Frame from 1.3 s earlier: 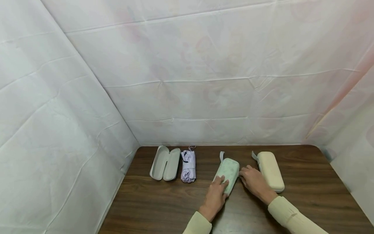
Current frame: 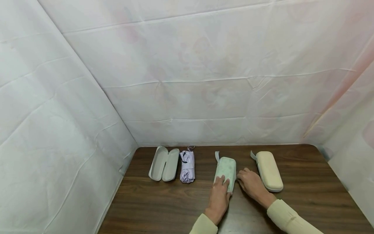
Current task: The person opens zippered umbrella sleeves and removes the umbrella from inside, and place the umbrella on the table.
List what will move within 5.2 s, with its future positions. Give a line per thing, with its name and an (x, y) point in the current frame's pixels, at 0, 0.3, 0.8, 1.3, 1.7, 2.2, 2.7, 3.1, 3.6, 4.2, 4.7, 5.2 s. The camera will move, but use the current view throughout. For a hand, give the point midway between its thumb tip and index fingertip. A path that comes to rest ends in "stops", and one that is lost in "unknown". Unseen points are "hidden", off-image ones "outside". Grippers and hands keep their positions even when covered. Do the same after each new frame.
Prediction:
right hand: (238, 181) (239, 180) (238, 182) (238, 184) (239, 186) (239, 187) (240, 190) (240, 191) (241, 194) stops

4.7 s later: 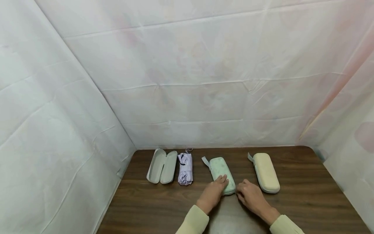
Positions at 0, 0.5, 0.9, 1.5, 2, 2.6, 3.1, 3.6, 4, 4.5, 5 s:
left hand: (225, 188) (226, 186) (227, 186) (229, 186) (229, 186) (232, 186) (229, 186) (232, 186) (233, 186) (233, 185) (226, 183)

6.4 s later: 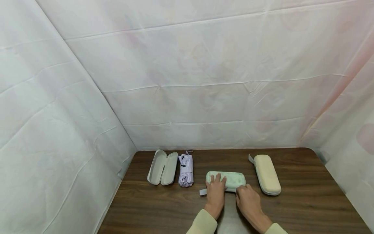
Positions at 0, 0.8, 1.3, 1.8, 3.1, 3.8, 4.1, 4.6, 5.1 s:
right hand: (238, 199) (232, 197) (229, 197) (226, 195) (233, 183) (234, 185) (234, 186) (233, 190) (234, 192)

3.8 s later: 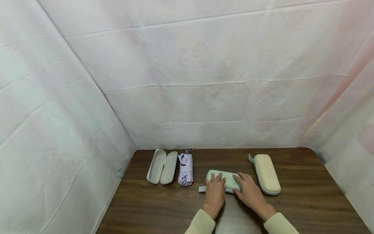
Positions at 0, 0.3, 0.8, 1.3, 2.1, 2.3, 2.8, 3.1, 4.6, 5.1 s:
left hand: (225, 185) (226, 184) (224, 183) (223, 182) (225, 181) (225, 182) (225, 182) (225, 182) (237, 195) (236, 194)
right hand: (234, 185) (233, 186) (233, 189) (233, 192) (232, 195) (231, 195) (229, 196) (227, 196) (240, 193) (241, 193)

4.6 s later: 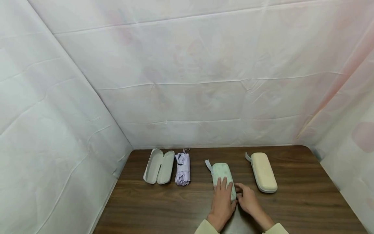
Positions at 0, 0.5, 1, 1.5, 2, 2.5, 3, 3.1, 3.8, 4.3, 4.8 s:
mint green zippered umbrella case: (224, 182) (224, 182) (224, 181) (223, 180) (222, 179) (221, 176) (220, 174) (219, 174) stops
left hand: (234, 194) (234, 193) (232, 192) (227, 185) (222, 183) (214, 182) (208, 181) (206, 181) (201, 181) stops
right hand: (237, 192) (238, 192) (237, 191) (237, 190) (239, 188) (239, 186) (239, 184) (239, 183) (240, 181) (241, 180) (241, 178)

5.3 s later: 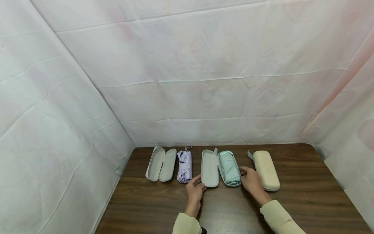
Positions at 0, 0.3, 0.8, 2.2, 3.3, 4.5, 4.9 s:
mint green folded umbrella: (230, 168) (230, 168) (230, 169) (229, 168) (229, 168) (234, 159) (239, 158)
right hand: (243, 173) (231, 170) (227, 173) (227, 171) (228, 170) (235, 161) (240, 160)

